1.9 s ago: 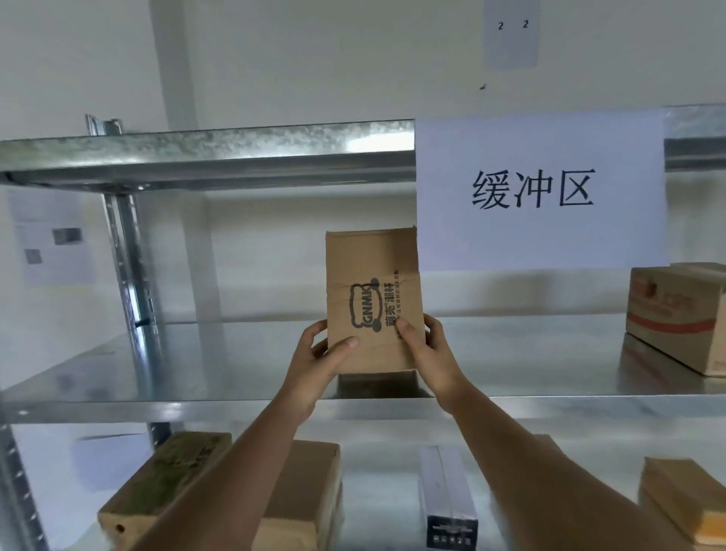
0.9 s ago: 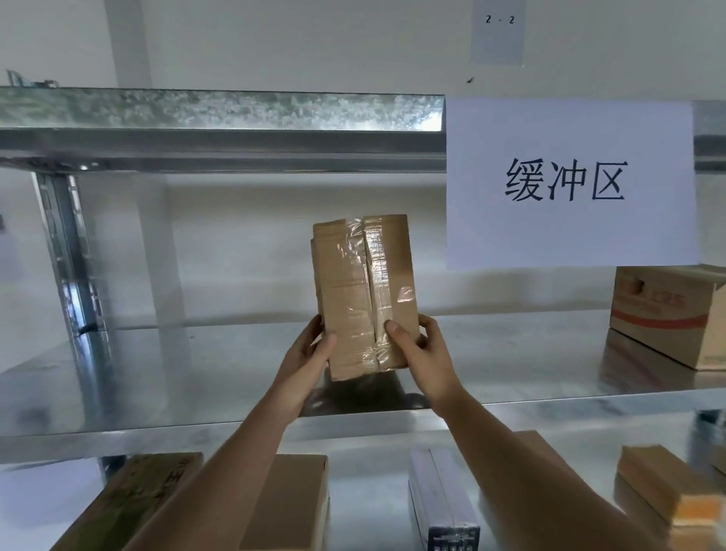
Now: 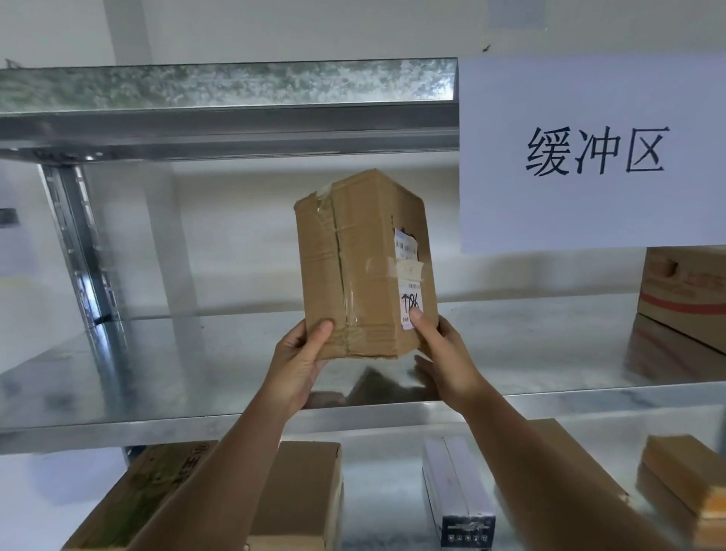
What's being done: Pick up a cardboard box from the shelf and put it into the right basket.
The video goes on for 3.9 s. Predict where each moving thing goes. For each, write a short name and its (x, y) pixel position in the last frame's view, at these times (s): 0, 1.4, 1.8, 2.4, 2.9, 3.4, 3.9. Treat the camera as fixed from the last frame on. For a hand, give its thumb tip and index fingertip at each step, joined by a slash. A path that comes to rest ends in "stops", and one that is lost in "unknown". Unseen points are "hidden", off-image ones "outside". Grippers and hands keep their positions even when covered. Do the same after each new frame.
small GNMK cardboard box with bear logo: (365, 267) (350, 282) (301, 408) outside outside outside outside
left hand: (336, 321)/(338, 315) (307, 339)/(309, 308) (202, 529)/(226, 456) outside outside outside outside
right hand: (411, 312)/(414, 304) (382, 337)/(386, 316) (361, 509)/(386, 454) outside outside outside outside

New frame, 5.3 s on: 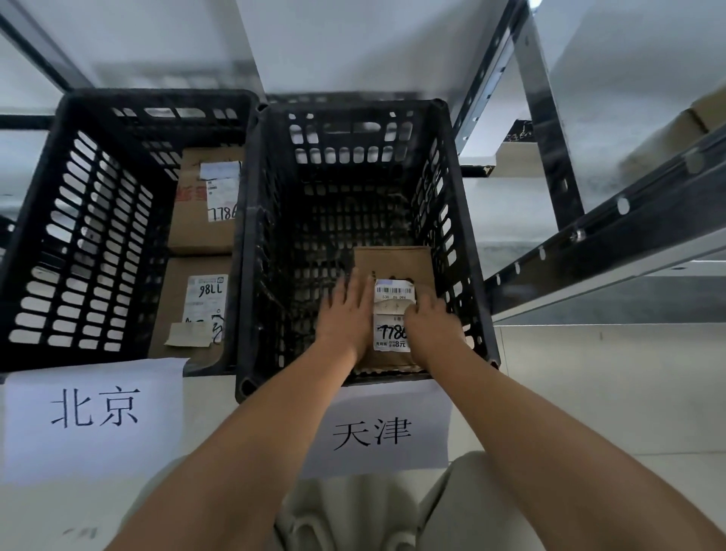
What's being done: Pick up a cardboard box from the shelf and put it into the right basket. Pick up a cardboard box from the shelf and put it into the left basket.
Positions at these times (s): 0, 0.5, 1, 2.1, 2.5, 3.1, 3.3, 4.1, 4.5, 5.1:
small GNMK cardboard box with bear logo: (394, 304) (394, 305) (397, 303) (383, 222) (386, 217) (384, 218) (384, 218) (395, 206) stops
left hand: (372, 324)/(366, 275) (384, 327)/(384, 286) (382, 340)/(378, 288) (366, 279)/(364, 208) (375, 260)/(368, 210) (378, 253)/(375, 212) (380, 258)/(374, 213) unknown
right hand: (415, 339)/(416, 304) (401, 340)/(401, 294) (390, 352)/(389, 296) (387, 283)/(384, 220) (402, 259)/(392, 214) (402, 249)/(403, 213) (399, 252)/(402, 213) unknown

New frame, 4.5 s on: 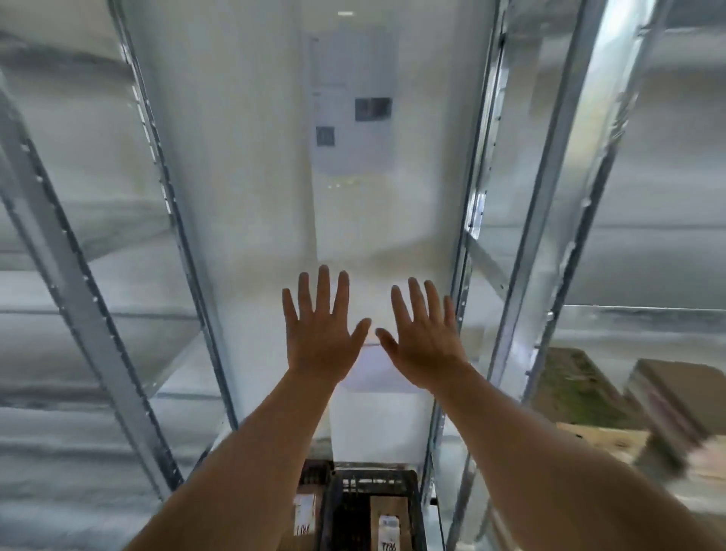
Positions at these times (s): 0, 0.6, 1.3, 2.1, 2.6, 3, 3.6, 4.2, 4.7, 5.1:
left hand: (368, 315)/(337, 275) outside/(620, 194) outside outside outside outside outside outside outside outside
right hand: (377, 326)/(398, 281) (705, 292)/outside outside outside outside outside outside outside outside outside

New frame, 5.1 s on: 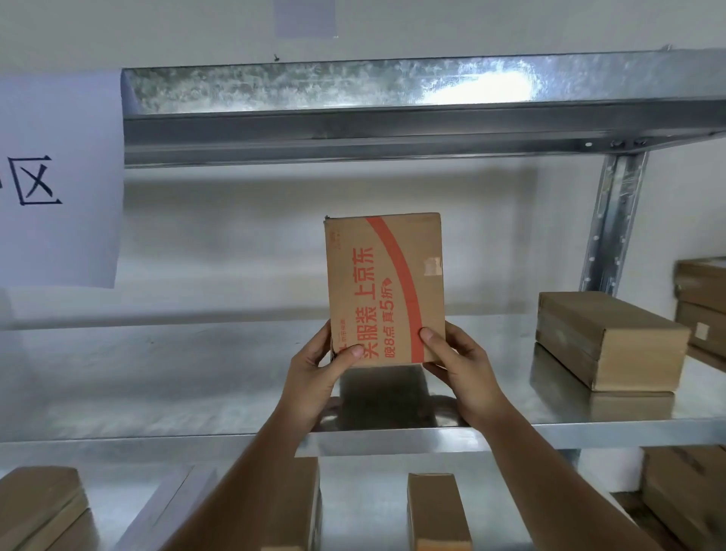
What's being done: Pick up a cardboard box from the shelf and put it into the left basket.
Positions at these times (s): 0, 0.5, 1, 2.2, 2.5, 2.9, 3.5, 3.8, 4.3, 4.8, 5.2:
cardboard box with red stripe and slanted label: (386, 290) (381, 283) (392, 294) (395, 291) (374, 287) (342, 397) outside outside outside outside outside
left hand: (362, 351)/(353, 322) (353, 344)/(351, 321) (341, 333)/(335, 311) (349, 337)/(346, 311) (312, 315)/(331, 308) (223, 469)/(261, 451) outside outside outside outside outside
right hand: (424, 330)/(423, 319) (449, 315)/(430, 314) (434, 328)/(441, 321) (427, 323)/(429, 310) (408, 312)/(410, 297) (406, 454)/(408, 410) outside outside outside outside outside

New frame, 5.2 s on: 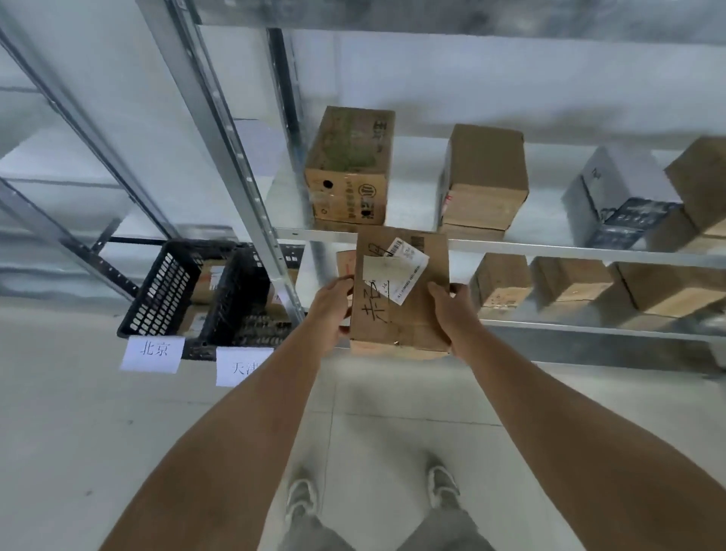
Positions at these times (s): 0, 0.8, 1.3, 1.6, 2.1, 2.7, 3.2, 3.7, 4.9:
cardboard box with red stripe and slanted label: (399, 291) (162, 339) (73, 284) (90, 259) (146, 261) (172, 270) (182, 261) (197, 273) (194, 273)
left hand: (351, 284)/(363, 284) (84, 334)/(102, 334) (3, 268)/(24, 272) (31, 246)/(50, 249) (112, 253)/(124, 254) (149, 265)/(157, 264) (157, 254)/(162, 253) (172, 268)/(177, 265) (170, 271)/(177, 269)
right hand: (433, 284)/(444, 287) (161, 336)/(197, 335) (66, 274)/(100, 279) (82, 248)/(108, 253) (145, 255)/(161, 256) (176, 266)/(188, 267) (187, 255)/(198, 256) (196, 264)/(213, 268) (165, 281)/(202, 263)

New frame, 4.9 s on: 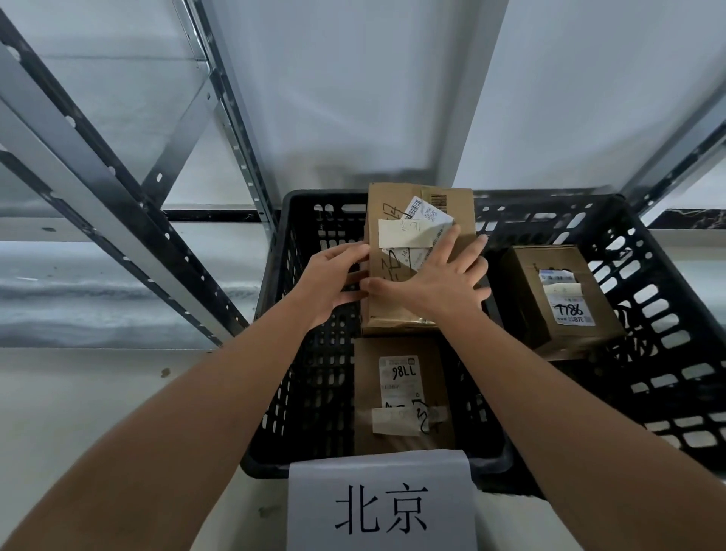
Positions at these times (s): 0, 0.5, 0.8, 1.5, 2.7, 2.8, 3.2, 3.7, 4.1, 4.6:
cardboard box with red stripe and slanted label: (419, 256) (423, 293) (428, 344) (433, 380) (428, 371) stops
cardboard box with red-lettered tape and 7786 label: (395, 257) (395, 257) (395, 257) (395, 257) (382, 262) (381, 261) (383, 251) (387, 232) (397, 208) (391, 206)
left hand: (367, 251)/(376, 248) (372, 290)/(375, 267) (363, 337)/(377, 289) (378, 317)/(366, 332) (361, 298)/(363, 289) (358, 303)/(360, 288) (362, 297)/(354, 274) (352, 277)/(344, 242) (338, 240)/(342, 202) (362, 193)/(363, 169)
right hand: (362, 281)/(456, 225) (426, 267)/(472, 225) (432, 308)/(460, 268) (424, 319)/(422, 300) (403, 274)/(411, 274) (406, 274)/(410, 275) (403, 265)/(409, 262) (401, 218)/(432, 232) (404, 206)/(454, 208) (406, 222)/(456, 230)

